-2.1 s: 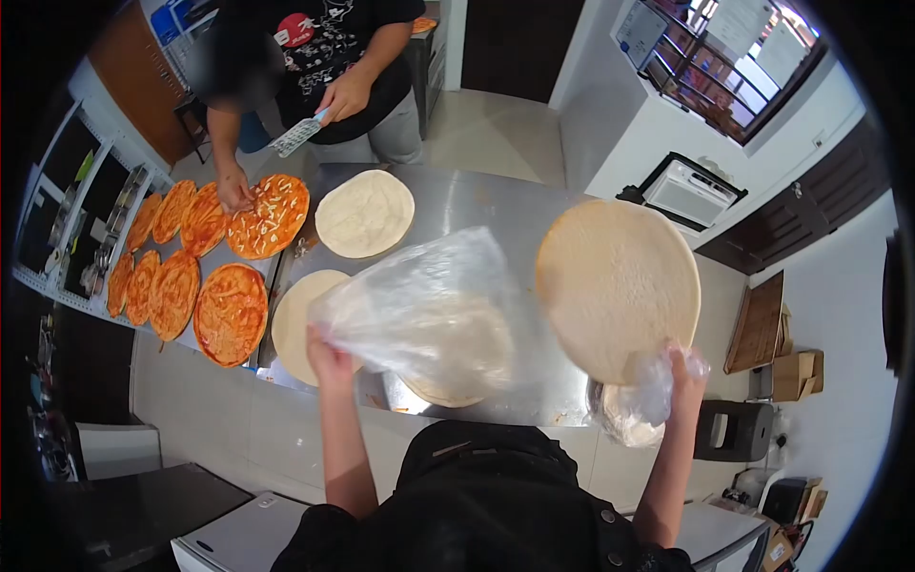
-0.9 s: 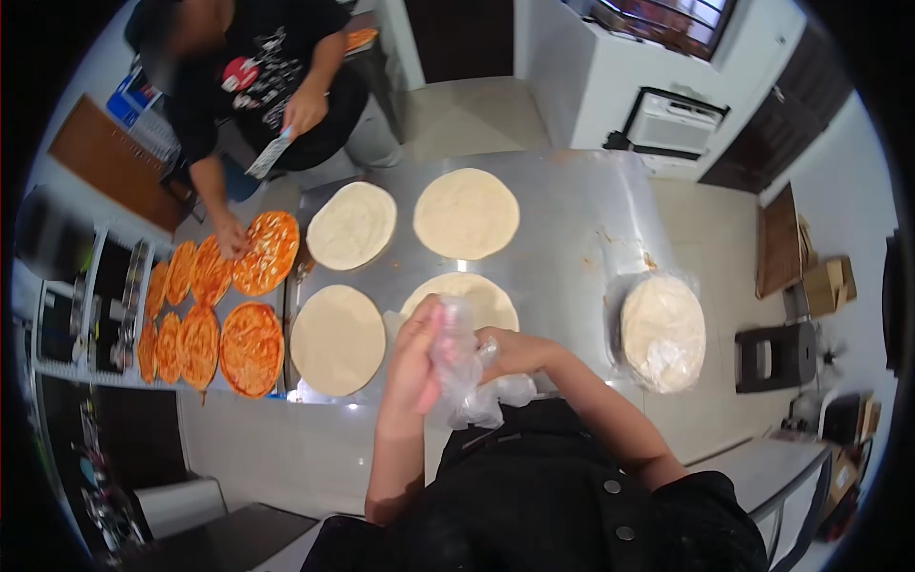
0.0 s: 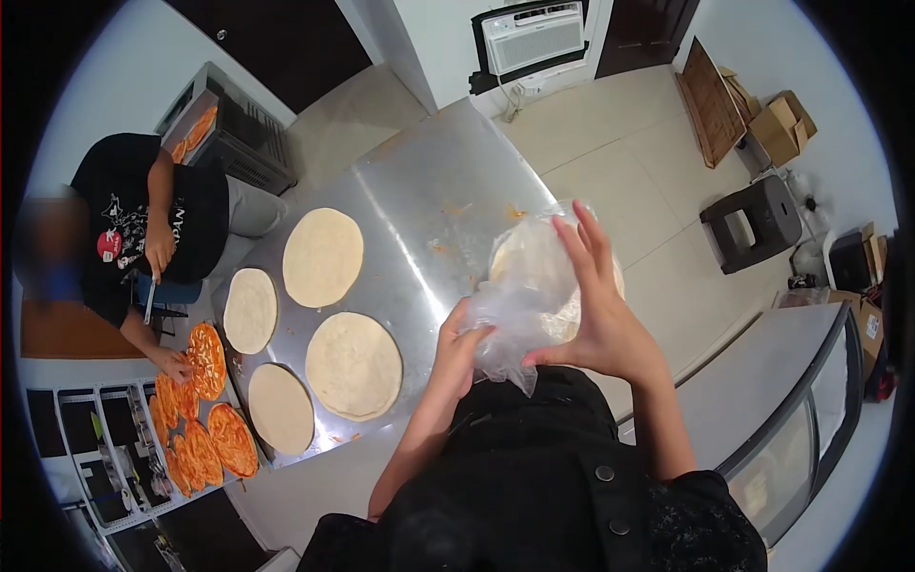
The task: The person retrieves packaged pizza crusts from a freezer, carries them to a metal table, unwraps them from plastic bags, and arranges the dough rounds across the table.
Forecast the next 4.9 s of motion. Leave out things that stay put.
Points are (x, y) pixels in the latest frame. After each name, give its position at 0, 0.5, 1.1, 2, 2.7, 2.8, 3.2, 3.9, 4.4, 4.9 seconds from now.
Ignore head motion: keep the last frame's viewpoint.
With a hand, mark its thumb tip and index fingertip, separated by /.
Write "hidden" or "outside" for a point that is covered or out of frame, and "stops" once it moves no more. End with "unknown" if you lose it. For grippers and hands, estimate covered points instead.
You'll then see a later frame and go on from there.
round pizza crust: (555, 275) (555, 275) (570, 275) (581, 270) (588, 263) (556, 257) (388, 292) (321, 336) (357, 327) (393, 349)
clear plastic bag: (515, 317) (669, 267) (654, 334) (672, 312) (688, 293) (666, 285) (539, 310) (356, 490) (324, 489) (280, 491)
clear plastic bag: (555, 269) (555, 269) (572, 271) (586, 267) (578, 265) (541, 260) (391, 289) (323, 333) (372, 322) (412, 334)
left hand: (485, 323)/(484, 296) (581, 292)/(568, 264) (604, 274)/(596, 285) (634, 239)/(616, 246) (562, 224)/(562, 234) (505, 213)/(511, 224) (303, 266)/(317, 278) (242, 318)/(252, 323) (284, 312)/(295, 318) (342, 335)/(352, 340)
right hand: (527, 360)/(555, 226) (656, 288)/(658, 263) (640, 356)/(631, 326) (656, 318)/(656, 284) (666, 259)/(646, 274) (650, 253)/(633, 263) (518, 280)/(520, 282) (347, 488)/(367, 490) (352, 491)/(349, 488) (393, 340)/(377, 320)

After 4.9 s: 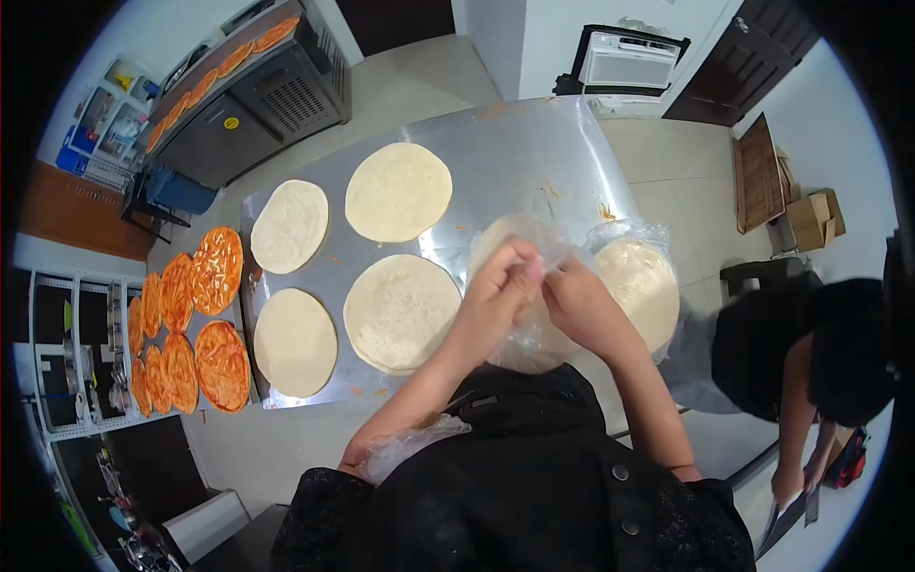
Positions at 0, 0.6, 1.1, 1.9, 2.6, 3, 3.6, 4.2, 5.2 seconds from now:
round pizza crust: (526, 297) (592, 280) (604, 291) (649, 299) (513, 167) (503, 168) stops
clear plastic bag: (407, 446) (407, 446) (407, 446) (407, 446) (407, 446) (407, 446) (407, 446) (407, 446) (442, 312)
clear plastic bag: (526, 290) (601, 284) (616, 298) (559, 267) (435, 336) (390, 345) (427, 306) (489, 294) (445, 294)
left hand: (536, 260)/(536, 269) (625, 357)/(616, 360) (571, 269)/(563, 231) (406, 209)/(421, 211) (384, 361)/(382, 366) (320, 318)/(338, 323) (330, 270)/(283, 255) (439, 279)/(442, 285) (395, 311)/(394, 297)
right hand: (545, 286)/(531, 260) (614, 270)/(650, 241) (644, 320)/(656, 254) (714, 322)/(717, 301) (542, 153)/(540, 154) (523, 203)/(519, 200) (556, 253)/(557, 216) (486, 360)/(496, 322) (455, 314)/(443, 301)

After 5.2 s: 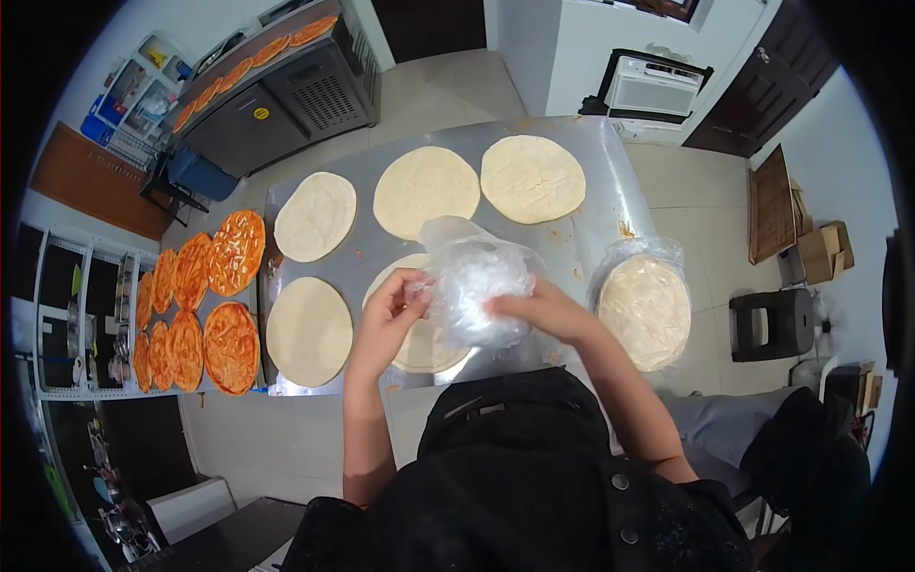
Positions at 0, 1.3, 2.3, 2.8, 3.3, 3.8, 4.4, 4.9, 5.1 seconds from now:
clear plastic bag: (479, 283) (296, 352) (303, 343) (317, 296) (463, 266) (573, 368) (604, 357) (609, 366) (615, 373)
clear plastic bag: (640, 303) (640, 303) (640, 303) (639, 298) (647, 307) (661, 294) (654, 303) (643, 303) (653, 300)
left hand: (428, 297)/(427, 283) (229, 424)/(234, 421) (196, 407)/(192, 389) (196, 313)/(201, 290) (293, 272)/(305, 255) (464, 368)/(460, 347) (534, 356)/(524, 354) (532, 357)/(529, 356) (545, 361)/(540, 357)
right hand: (489, 301)/(476, 290) (474, 200)/(475, 206) (569, 173)/(587, 180) (679, 245)/(685, 238) (691, 289)/(692, 289) (698, 272)/(708, 257) (660, 320)/(657, 324) (648, 261)/(642, 255) (652, 263)/(650, 252)

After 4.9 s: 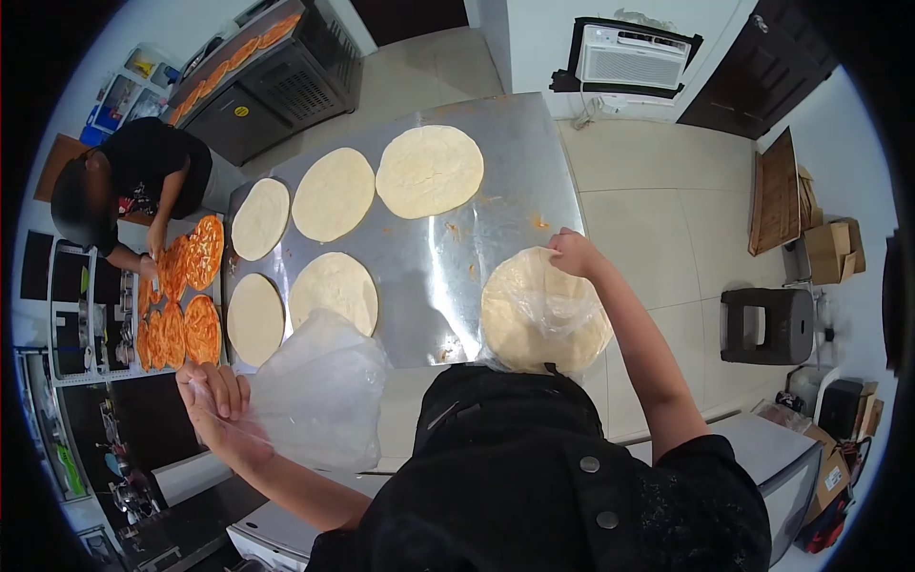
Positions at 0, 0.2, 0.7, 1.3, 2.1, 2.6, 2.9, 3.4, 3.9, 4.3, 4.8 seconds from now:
round pizza crust: (333, 194) (333, 194) (333, 194) (333, 194) (333, 194) (333, 194) (333, 194) (333, 194) (317, 202) (290, 208) (290, 208)
round pizza crust: (333, 297) (333, 297) (333, 297) (333, 297) (333, 297) (333, 297) (329, 309) (327, 312) stops
round pizza crust: (545, 310) (540, 310) (530, 313) (404, 296) (438, 299) (431, 297) (423, 299) stops
clear plastic bag: (317, 392) (326, 398) (325, 432) (343, 410) (216, 412) (196, 449) (199, 455) (203, 458) (208, 464) (207, 457) (204, 457)
clear plastic bag: (548, 305) (542, 305) (528, 314) (397, 297) (216, 374) (198, 423) (199, 436) (202, 439) (213, 448) (216, 440) (213, 447)
left hand: (193, 376)/(202, 375) (218, 379)/(226, 376) (221, 390)/(264, 380) (289, 297)/(311, 282) (158, 437)/(163, 426) (151, 475)/(152, 465) (159, 491)/(162, 481) (161, 486)/(165, 476) (166, 495)/(173, 492) (166, 486)/(171, 482) (159, 475)/(167, 471)
right hand: (556, 257)/(550, 250) (543, 262)/(543, 249) (522, 280)/(522, 267) (478, 281)/(471, 262) (454, 302)/(461, 293) (458, 286)/(473, 272) (349, 289)/(343, 267) (340, 266)/(350, 240) (344, 202)/(362, 177) (330, 203)/(340, 180) (377, 205)/(396, 192)

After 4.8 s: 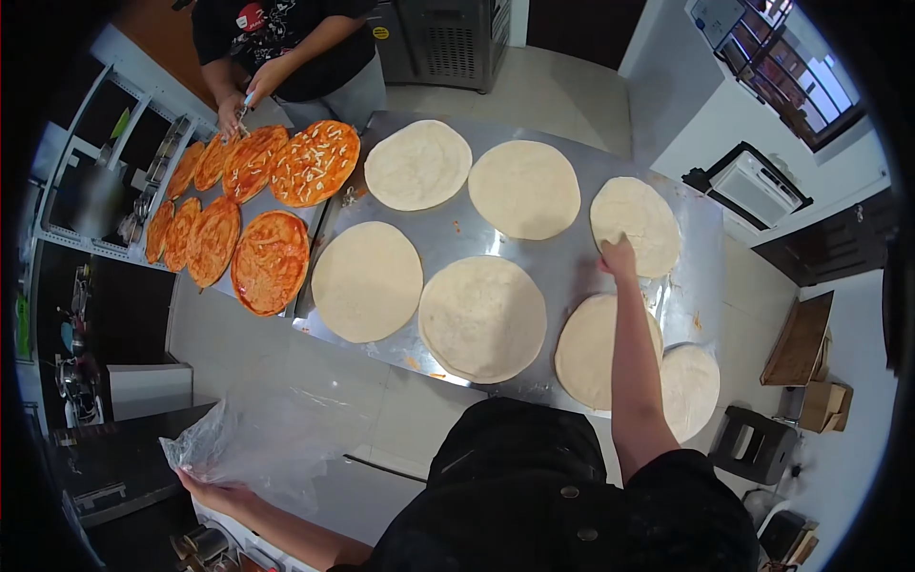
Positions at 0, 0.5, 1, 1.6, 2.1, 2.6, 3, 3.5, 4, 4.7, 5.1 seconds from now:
round pizza crust: (636, 227) (634, 226) (634, 226) (631, 225) (619, 219) stops
clear plastic bag: (254, 455) (255, 444) (258, 461) (258, 432) (253, 417) (281, 389) (622, 454) (752, 441) (736, 441) (729, 439) (718, 431)
clear plastic bag: (269, 440) (273, 426) (266, 442) (275, 419) (274, 404) (305, 381) (645, 409) (773, 399) (773, 403) (730, 469) (809, 427)
left hand: (175, 471)/(181, 456) (173, 461)/(180, 445) (177, 480)/(180, 470) (167, 452)/(169, 443) (160, 433)/(157, 416) (163, 406)/(161, 374) (649, 398)/(644, 384) (784, 396)/(769, 396) (752, 422)/(742, 405) (750, 405)/(741, 403) (743, 389)/(735, 384)
right hand: (604, 243)/(614, 237) (548, 209)/(570, 189) (536, 189)/(566, 181) (660, 228)/(681, 233) (663, 353)/(669, 350) (670, 389)/(676, 379) (621, 423)/(640, 351) (800, 398)/(795, 383) (793, 406)/(786, 390) (741, 459)/(740, 446) (816, 444)/(822, 431)

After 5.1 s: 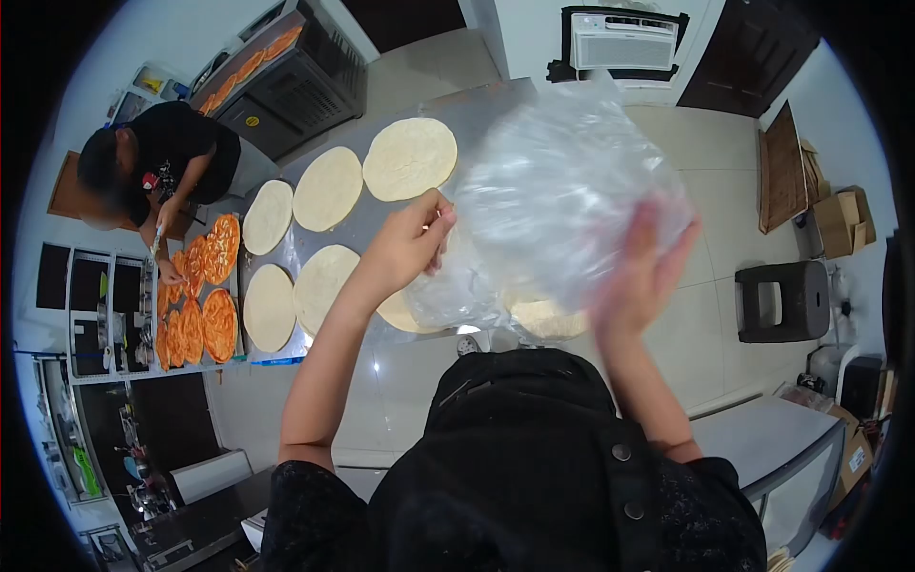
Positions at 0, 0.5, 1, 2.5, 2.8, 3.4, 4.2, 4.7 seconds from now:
round pizza crust: (550, 293) (550, 293) (550, 293) (504, 279) (478, 281) (507, 283) (514, 290) (552, 259)
clear plastic bag: (455, 286) (469, 297) (428, 294) (438, 356) (437, 358) (447, 359) (414, 374) (377, 341)
clear plastic bag: (569, 193) (457, 313) (428, 319) hidden hidden hidden hidden hidden
clear plastic bag: (548, 296) (548, 296) (548, 296) (503, 264) (478, 266) (498, 274) (523, 287) (555, 265)
left hand: (440, 224)/(434, 224) (450, 272)/(452, 280) (351, 279)/(365, 277) (468, 265)/(469, 284) (469, 267)/(470, 287) (438, 272)/(451, 304) (525, 311)/(519, 338) (336, 310)/(344, 319)
right hand: (630, 209)/(651, 183) (440, 276)/(431, 269) (450, 293)/(454, 289) (509, 282)/(513, 276) (480, 320)/(482, 310) (481, 266)/(486, 262) (496, 282)/(507, 265) (567, 263)/(564, 241)

